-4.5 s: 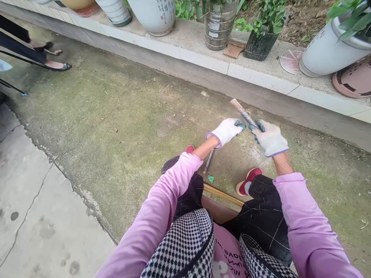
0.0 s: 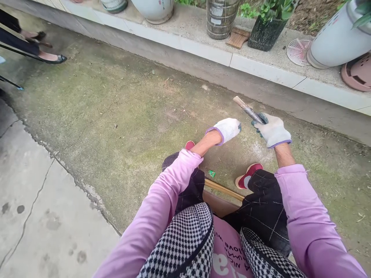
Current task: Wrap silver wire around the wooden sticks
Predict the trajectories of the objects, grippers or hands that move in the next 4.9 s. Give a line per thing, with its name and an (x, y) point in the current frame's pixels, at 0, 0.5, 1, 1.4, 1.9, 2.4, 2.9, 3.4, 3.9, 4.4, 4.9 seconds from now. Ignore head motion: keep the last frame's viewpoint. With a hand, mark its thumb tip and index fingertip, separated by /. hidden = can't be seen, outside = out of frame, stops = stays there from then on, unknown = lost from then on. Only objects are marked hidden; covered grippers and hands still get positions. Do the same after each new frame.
wire-wrapped wooden stick: (249, 111) (252, 115) (255, 119) (267, 106) (245, 116) (247, 126) (257, 107) (240, 133) (249, 121) (246, 111) (241, 126)
left hand: (237, 129)/(237, 133) (232, 129)/(234, 133) (244, 118)/(246, 121) (248, 120)/(250, 123) (242, 129)/(240, 135) unknown

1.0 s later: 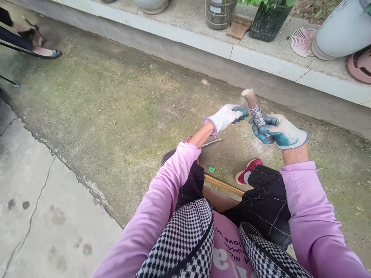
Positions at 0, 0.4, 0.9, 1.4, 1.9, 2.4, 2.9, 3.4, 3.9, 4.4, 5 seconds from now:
wire-wrapped wooden stick: (256, 114) (268, 100) (245, 112) (247, 121) (258, 102) (240, 129) (250, 116) (247, 106) (241, 122) (236, 136) (250, 109)
left hand: (244, 113)/(247, 116) (249, 115)/(251, 119) (242, 125)/(241, 130) unknown
right hand: (254, 131)/(251, 125) (258, 113)/(260, 106) (251, 124)/(250, 121) (247, 137)/(248, 131) (250, 115)/(256, 111) (247, 138)/(248, 136) (249, 132)/(250, 126) (248, 119)/(251, 117) unknown

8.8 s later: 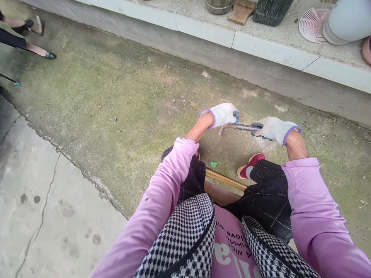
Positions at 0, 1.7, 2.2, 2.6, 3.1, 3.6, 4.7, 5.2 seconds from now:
wire-wrapped wooden stick: hidden (244, 126) (248, 119) (251, 112) (257, 102) (249, 120) (251, 99) (246, 93)
left hand: (232, 121)/(232, 126) (234, 119)/(236, 124) (234, 116)/(238, 119) (233, 117)/(236, 119) (242, 114)/(246, 117) (237, 118)/(239, 119) (240, 114)/(242, 112) (248, 100)/(251, 95)

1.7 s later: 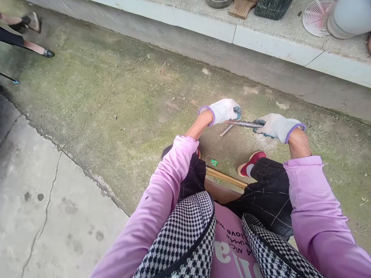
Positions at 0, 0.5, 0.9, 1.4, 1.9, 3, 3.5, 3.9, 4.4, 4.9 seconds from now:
wire-wrapped wooden stick: (245, 124) (248, 116) (252, 109) (258, 99) (250, 118) (252, 96) (247, 90) (249, 103) (248, 102) (256, 108)
left hand: (234, 117)/(237, 121) (234, 114)/(239, 117) (233, 115)/(237, 117) (243, 112)/(247, 115) (237, 115)/(240, 116) (241, 111)/(243, 109) (249, 96)/(252, 91) (256, 97)/(254, 93) (253, 100)/(248, 99) (257, 105)/(253, 102)

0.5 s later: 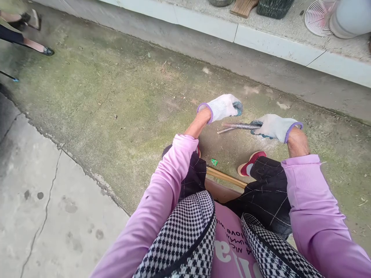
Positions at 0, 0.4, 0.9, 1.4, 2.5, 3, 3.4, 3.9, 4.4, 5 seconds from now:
wire-wrapped wooden stick: (249, 116) (253, 109) (258, 99) (250, 118) (253, 96) (247, 90) (250, 103) (249, 102) (256, 108) (261, 107)
left hand: (235, 113)/(239, 117) (234, 114)/(237, 117) (243, 111)/(247, 115) (238, 115)/(240, 116) (241, 111)/(243, 109) (250, 96)/(252, 91) (257, 97)/(255, 93) (253, 100)/(249, 98) (258, 105)/(254, 102) (264, 104)/(257, 103)

